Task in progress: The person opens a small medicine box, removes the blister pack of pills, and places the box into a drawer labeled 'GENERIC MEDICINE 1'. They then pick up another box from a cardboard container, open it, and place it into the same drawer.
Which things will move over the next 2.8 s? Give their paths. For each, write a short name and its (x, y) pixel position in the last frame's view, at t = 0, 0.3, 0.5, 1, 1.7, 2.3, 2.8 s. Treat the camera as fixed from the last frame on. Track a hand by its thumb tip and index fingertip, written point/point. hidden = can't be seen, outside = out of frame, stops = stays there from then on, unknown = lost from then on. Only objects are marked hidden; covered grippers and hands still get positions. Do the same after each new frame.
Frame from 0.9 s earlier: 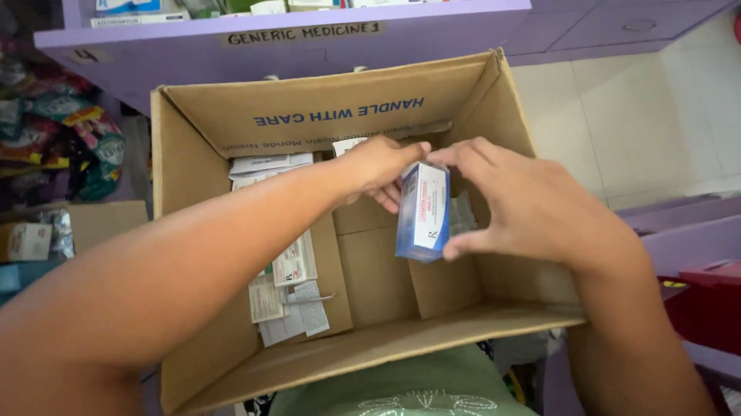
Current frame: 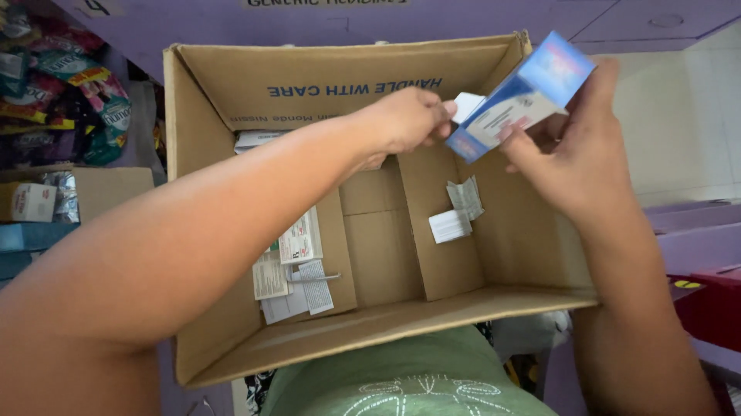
blue and white medicine box: (521, 98) (524, 97) (526, 87) (541, 81) (531, 81) (532, 79) (475, 128)
silver blister pack of pills: hidden hidden hidden hidden (439, 131) (438, 158) (436, 157)
left hand: (456, 106)/(441, 136) (437, 105)/(456, 111) (436, 120)/(458, 108) (459, 147)/(483, 102) (424, 122)/(435, 118) (458, 136)/(463, 111) (446, 120)/(456, 84)
right hand: (505, 123)/(563, 85) (528, 109)/(607, 41) (522, 106)/(607, 32) (543, 78)/(614, 43) (540, 89)/(626, 46) (540, 98)/(620, 53) (472, 162)/(512, 110)

